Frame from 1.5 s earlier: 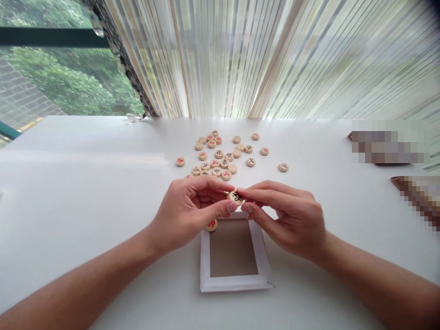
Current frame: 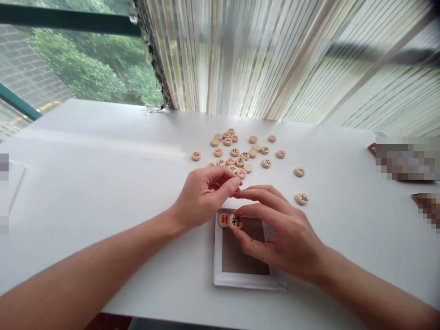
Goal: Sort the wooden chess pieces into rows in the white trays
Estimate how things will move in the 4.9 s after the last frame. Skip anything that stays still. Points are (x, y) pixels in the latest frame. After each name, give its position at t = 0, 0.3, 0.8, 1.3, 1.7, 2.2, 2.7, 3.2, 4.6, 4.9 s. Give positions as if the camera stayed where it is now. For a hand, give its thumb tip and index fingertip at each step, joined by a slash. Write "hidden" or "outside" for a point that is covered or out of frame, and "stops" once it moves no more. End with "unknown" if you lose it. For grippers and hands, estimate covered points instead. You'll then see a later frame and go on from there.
wooden chess piece with black 将 character: (236, 221) (229, 221) (226, 220) stops
left hand: (241, 180)/(241, 190) (237, 175)/(239, 185) (235, 176)/(239, 185) (236, 176)/(238, 186) (236, 176)/(239, 186) (236, 176)/(239, 186) (225, 164)/(228, 173) (208, 151)/(214, 161) (211, 156)/(215, 167) (213, 158)/(216, 168)
right hand: (241, 223)/(236, 222) (236, 222)/(229, 220) (233, 222)/(226, 219) (234, 223)/(227, 218) (234, 223)/(229, 220) (234, 223)/(230, 217) (272, 185)/(270, 186) (306, 159)/(301, 164) (309, 153)/(300, 163) (322, 145)/(306, 159)

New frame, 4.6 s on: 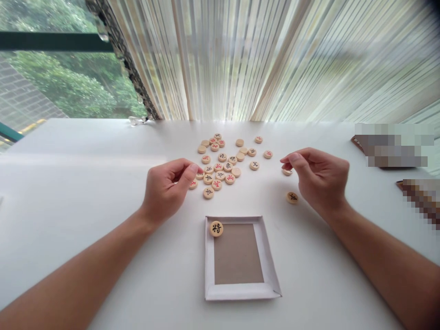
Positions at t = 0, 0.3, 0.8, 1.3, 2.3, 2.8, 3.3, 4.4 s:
wooden chess piece with red 士 character: (258, 139) (258, 139) (258, 139) (258, 139) (257, 143) (262, 159) (241, 206) (245, 206)
left hand: (194, 167)/(200, 177) (196, 169)/(202, 177) (206, 176)/(206, 177) (205, 177)/(207, 177) (203, 177)/(207, 179) (205, 180)/(210, 184) (229, 199)/(235, 202) (245, 209)/(252, 202)
right hand: (291, 154)/(284, 164) (302, 146)/(289, 159) (281, 162)/(274, 164) (283, 159)/(278, 155) (254, 141)/(257, 136) (257, 156)/(256, 155) (246, 211)/(246, 193) (247, 220)/(244, 200)

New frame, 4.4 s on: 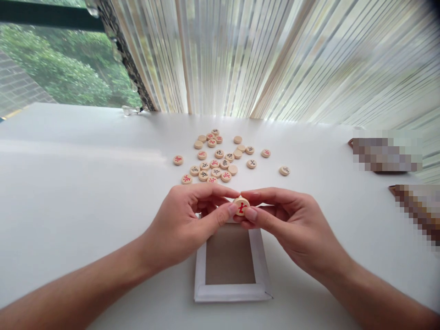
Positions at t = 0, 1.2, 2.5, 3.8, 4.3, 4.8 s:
wooden chess piece with red 士 character: (241, 206) (244, 223) (243, 208) (243, 203) (244, 208) (244, 209)
left hand: (240, 209)/(247, 202) (247, 231)/(260, 222) (240, 215)/(244, 204) (238, 214)/(244, 196) (239, 217)/(243, 206) (234, 215)/(242, 212)
right hand: (242, 221)/(240, 199) (238, 239)/(242, 234) (242, 221)/(242, 201) (245, 217)/(239, 195) (245, 217)/(243, 203) (244, 218)/(242, 204)

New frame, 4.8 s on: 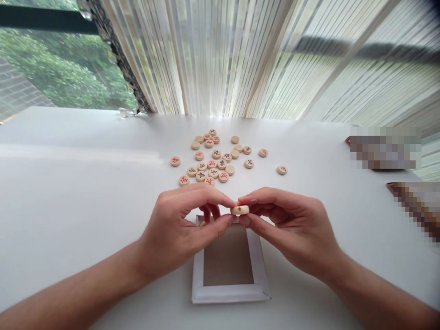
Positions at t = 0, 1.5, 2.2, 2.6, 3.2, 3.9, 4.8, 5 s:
wooden chess piece with red 士 character: (240, 210) (242, 217) (240, 213) (242, 214) (241, 223) (243, 225) (233, 211) (237, 212)
left hand: (230, 216)/(238, 212) (236, 220)/(241, 217) (235, 218)/(242, 211) (236, 221)/(250, 213) (241, 228)/(248, 223) (240, 229)/(245, 226) (237, 219)/(235, 215) (239, 218)/(235, 222)
right hand: (241, 218)/(238, 205) (239, 227)/(234, 210) (236, 240)/(237, 212) (232, 240)/(239, 228) (236, 232)/(235, 235) (233, 256)/(242, 238) (239, 227)/(237, 210) (242, 222)/(236, 215)

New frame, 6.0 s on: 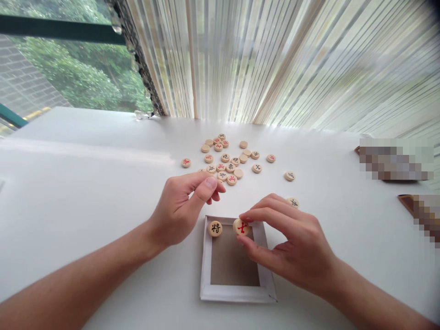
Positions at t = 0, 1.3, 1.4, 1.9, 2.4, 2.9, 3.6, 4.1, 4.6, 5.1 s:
wooden chess piece with red 士 character: (241, 227) (229, 229) stops
left hand: (214, 179)/(224, 197) (218, 183)/(227, 201) (219, 183)/(227, 201) (219, 184)/(227, 202) (216, 182)/(226, 200) (208, 173)/(215, 188) (196, 163)/(200, 175) (188, 158)/(194, 168) (192, 161)/(197, 167) (193, 162)/(197, 169)
right hand: (244, 231)/(243, 228) (233, 231)/(230, 230) (233, 232)/(230, 230) (230, 244)/(220, 238) (244, 227)/(239, 230) (256, 202)/(257, 212) (255, 201)/(256, 212) (250, 192)/(251, 203) (224, 154)/(227, 153) (212, 150)/(217, 150)

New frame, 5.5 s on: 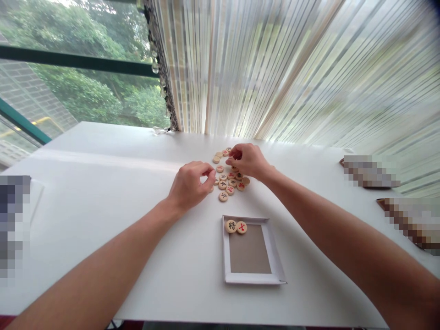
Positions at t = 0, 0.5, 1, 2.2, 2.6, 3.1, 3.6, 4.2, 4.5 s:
wooden chess piece with red 士 character: (230, 158) (254, 195) (259, 203) (259, 200) (260, 202) (259, 211) (262, 208) (261, 202) (260, 202)
left hand: (213, 172)/(215, 177) (234, 185)/(236, 187) (254, 204)/(255, 204) (257, 209)/(268, 196) (260, 211)/(270, 201) (261, 218)/(276, 211) (262, 218)/(272, 207) (259, 212)/(266, 199) (258, 214)/(261, 200)
right hand: (227, 161)/(229, 159) (255, 193)/(254, 189) (259, 209)/(260, 199) (262, 200)/(258, 195) (259, 215)/(260, 201) (258, 220)/(261, 215) (262, 216)/(259, 214) (261, 210)/(256, 200) (258, 214)/(257, 201)

